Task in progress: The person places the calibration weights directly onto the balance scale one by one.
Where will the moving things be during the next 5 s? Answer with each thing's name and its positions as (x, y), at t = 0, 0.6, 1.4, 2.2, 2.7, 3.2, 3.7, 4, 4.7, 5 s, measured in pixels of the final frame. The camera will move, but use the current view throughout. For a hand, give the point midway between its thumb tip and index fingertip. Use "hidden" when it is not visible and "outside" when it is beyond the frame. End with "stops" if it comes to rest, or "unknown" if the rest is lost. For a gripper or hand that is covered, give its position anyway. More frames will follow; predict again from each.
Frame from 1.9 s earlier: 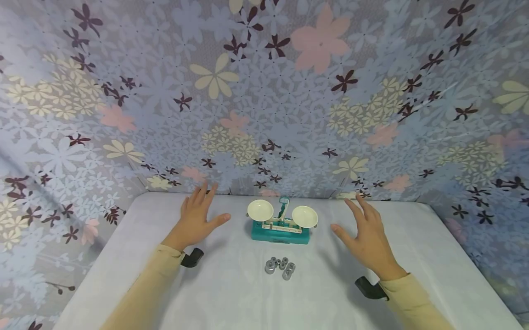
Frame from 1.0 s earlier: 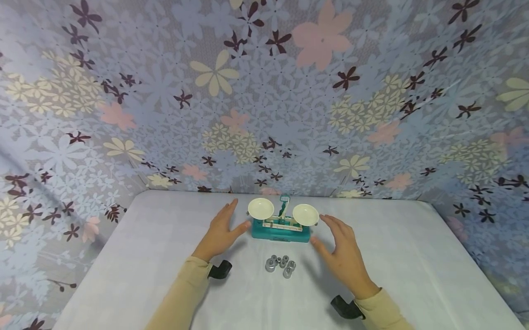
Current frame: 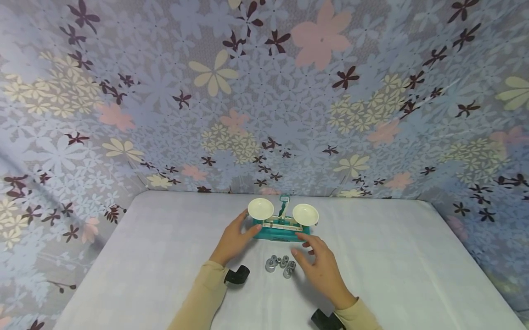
small metal calibration weight: (292, 265) (292, 265) (292, 265) (291, 265) (292, 260) (293, 251) (294, 242) (293, 236) (296, 226) (298, 223)
right hand: (300, 240) (298, 250) (297, 258) (298, 259) (300, 252) (301, 244) (301, 237) (299, 231) (304, 220) (307, 215)

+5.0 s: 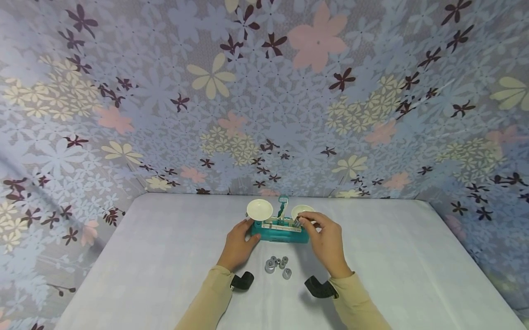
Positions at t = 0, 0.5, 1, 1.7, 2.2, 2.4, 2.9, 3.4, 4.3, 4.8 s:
small metal calibration weight: (297, 224) (303, 217) (305, 216) stops
right hand: (305, 216) (311, 211) (313, 209) (316, 208) (316, 208) (315, 207) (317, 206) (310, 210) (299, 234) (296, 245)

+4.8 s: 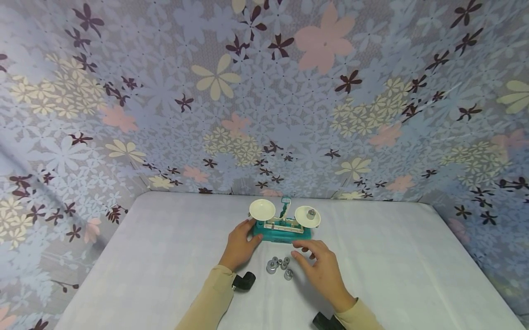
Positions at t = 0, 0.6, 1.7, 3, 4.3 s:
small metal calibration weight: (288, 274) (288, 274) (288, 274) (287, 273) (296, 254)
right hand: (298, 247) (297, 260) (295, 270) (296, 266) (303, 249)

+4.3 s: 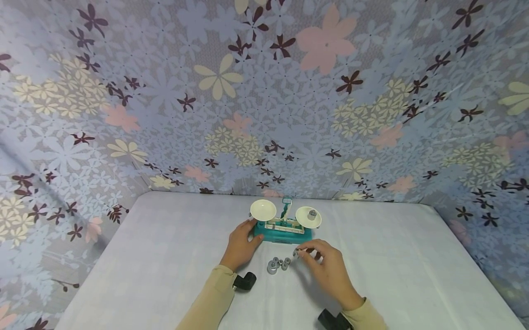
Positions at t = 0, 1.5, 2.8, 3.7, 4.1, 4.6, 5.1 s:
small metal calibration weight: (297, 254) (303, 233) (312, 222) stops
right hand: (304, 249) (309, 228) (321, 217) (320, 217) stops

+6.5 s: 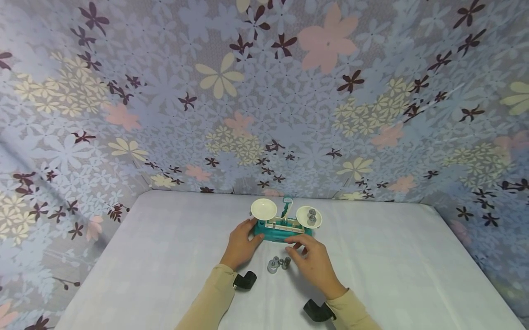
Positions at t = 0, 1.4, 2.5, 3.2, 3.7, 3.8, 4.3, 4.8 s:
small metal calibration weight: (288, 260) (288, 260) (287, 260) (287, 257) (287, 253) (288, 251) (292, 243) (296, 233)
right hand: (292, 244) (291, 252) (293, 255) (292, 252) (293, 248) (293, 247) (297, 240) (302, 230)

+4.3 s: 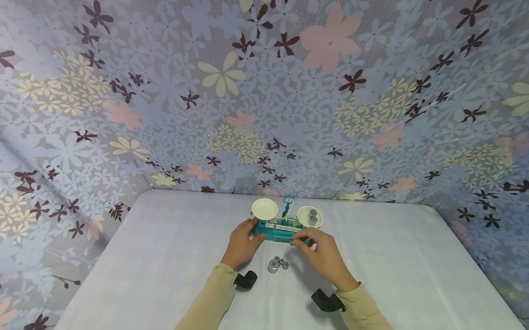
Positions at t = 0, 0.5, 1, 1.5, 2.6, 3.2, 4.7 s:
small metal calibration weight: (293, 243) (297, 233) (301, 226) (303, 221) (305, 216) stops
right hand: (298, 239) (303, 230) (306, 222) (309, 217) (310, 210) (309, 210) (304, 225)

